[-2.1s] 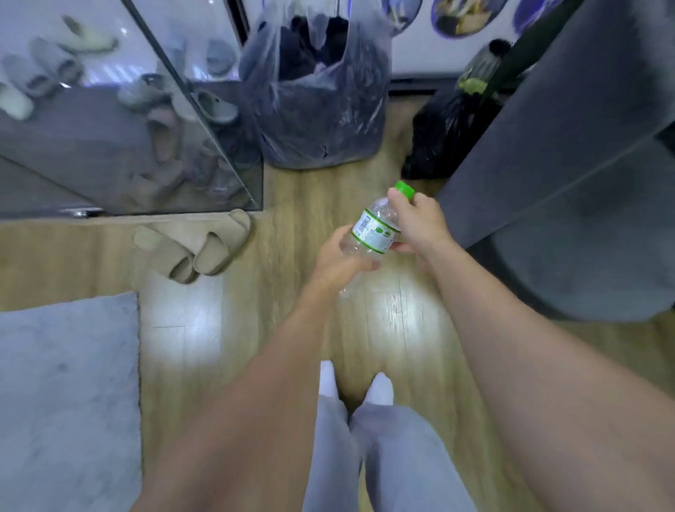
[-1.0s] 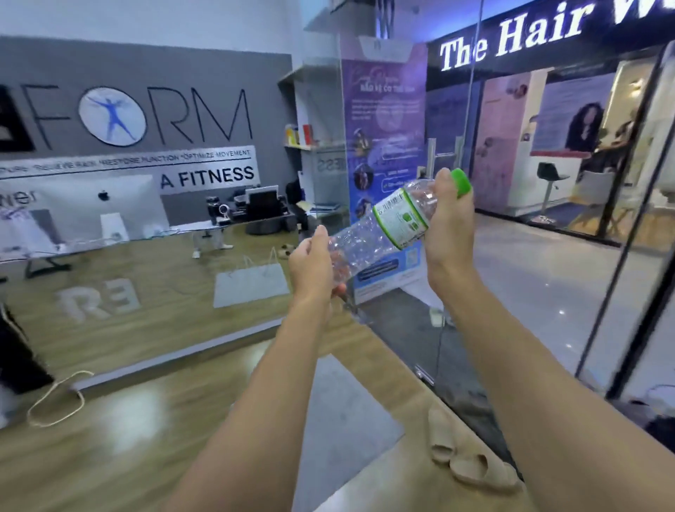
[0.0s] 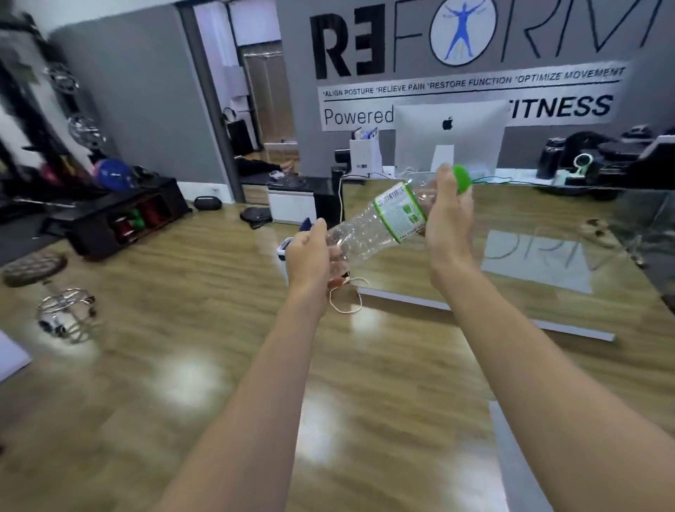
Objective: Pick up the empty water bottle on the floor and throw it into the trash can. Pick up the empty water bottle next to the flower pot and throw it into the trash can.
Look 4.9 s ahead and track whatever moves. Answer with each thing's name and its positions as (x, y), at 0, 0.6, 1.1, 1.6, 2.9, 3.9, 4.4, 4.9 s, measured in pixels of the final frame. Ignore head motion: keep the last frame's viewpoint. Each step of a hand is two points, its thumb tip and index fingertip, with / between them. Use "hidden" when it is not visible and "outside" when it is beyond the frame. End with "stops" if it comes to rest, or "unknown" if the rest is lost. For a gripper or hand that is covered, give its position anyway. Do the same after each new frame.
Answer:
clear bottle with green cap and label: (390, 219) (253, 161) (243, 143) (236, 147) (289, 224) (269, 190) hidden hidden
left hand: (325, 224)/(334, 236) (230, 175)/(235, 180) (222, 152)/(228, 157) (224, 155)/(228, 160) (289, 221)/(290, 227) (290, 172)/(291, 177) (279, 116)/(282, 121) (244, 108)/(241, 114)
right hand: (447, 169)/(430, 178) (275, 132)/(276, 138) (256, 123)/(256, 128) (245, 133)/(245, 138) (293, 223)/(295, 226) (292, 175)/(291, 174) (270, 120)/(278, 121) (209, 112)/(220, 112)

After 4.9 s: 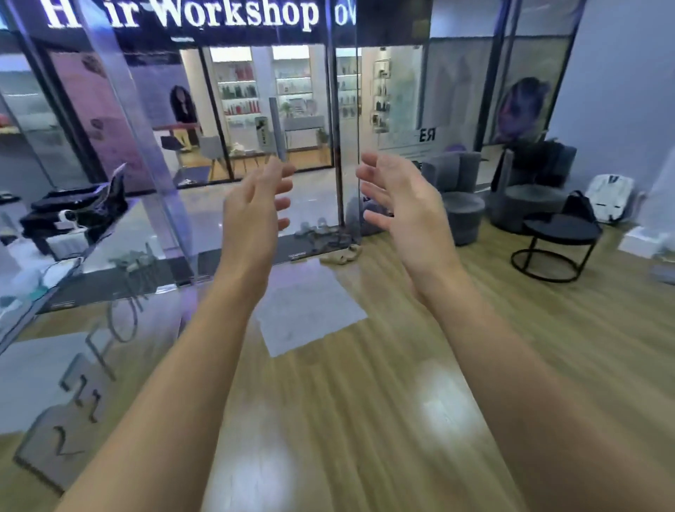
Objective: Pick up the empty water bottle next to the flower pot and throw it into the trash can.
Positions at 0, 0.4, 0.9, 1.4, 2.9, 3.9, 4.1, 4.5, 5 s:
left hand: (271, 159)/(299, 169) (401, 137)/(415, 146) (483, 124)/(492, 129) (496, 112)/(504, 116) (517, 112)/(521, 114) (505, 116)/(506, 118) (500, 122)/(501, 125) (488, 143)/(490, 142) (483, 182)/(483, 183)
right hand: (383, 156)/(360, 152) (473, 144)/(458, 142) (535, 125)/(524, 122) (534, 114)/(526, 113) (533, 111)/(530, 111) (514, 113)/(512, 115) (508, 120)/(506, 120) (495, 140)/(493, 142) (485, 179)/(482, 182)

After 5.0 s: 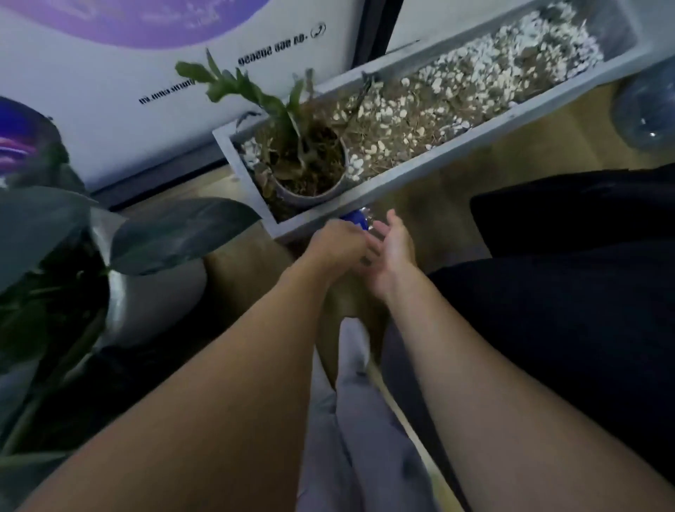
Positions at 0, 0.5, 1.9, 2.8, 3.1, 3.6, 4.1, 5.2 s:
clear bottle with blue label: (356, 220) (356, 220) (363, 253) hidden hidden hidden hidden hidden
left hand: (362, 243)/(367, 246) (336, 254)/(338, 241) (367, 223)/(353, 234) unknown
right hand: (385, 212)/(366, 221) (367, 227)/(360, 234) (370, 231)/(363, 235) unknown

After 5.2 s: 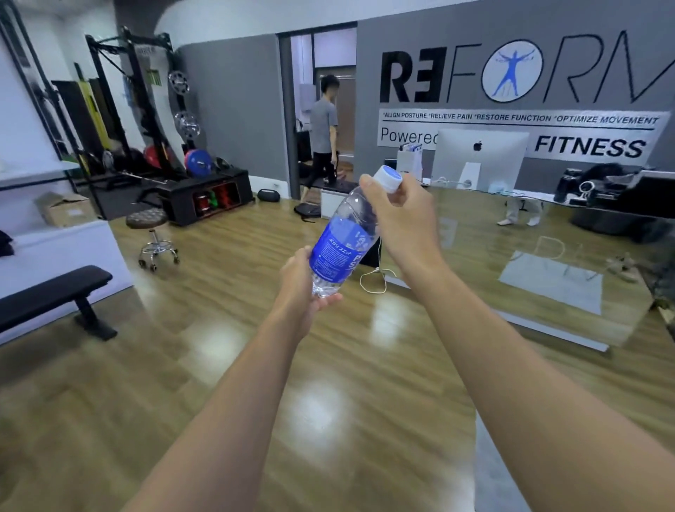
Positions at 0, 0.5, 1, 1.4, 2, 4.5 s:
clear bottle with blue label: (347, 238) (320, 186) (293, 171) (291, 161) (289, 155) hidden
left hand: (315, 251)/(330, 253) (304, 195)/(312, 200) (278, 178)/(286, 183) (283, 168)/(290, 172) (284, 160)/(289, 164) (351, 206)/(352, 210)
right hand: (362, 174)/(367, 190) (327, 151)/(330, 160) (294, 149)/(299, 156) (289, 141)/(291, 145) (289, 139)/(291, 143) (337, 212)/(338, 212)

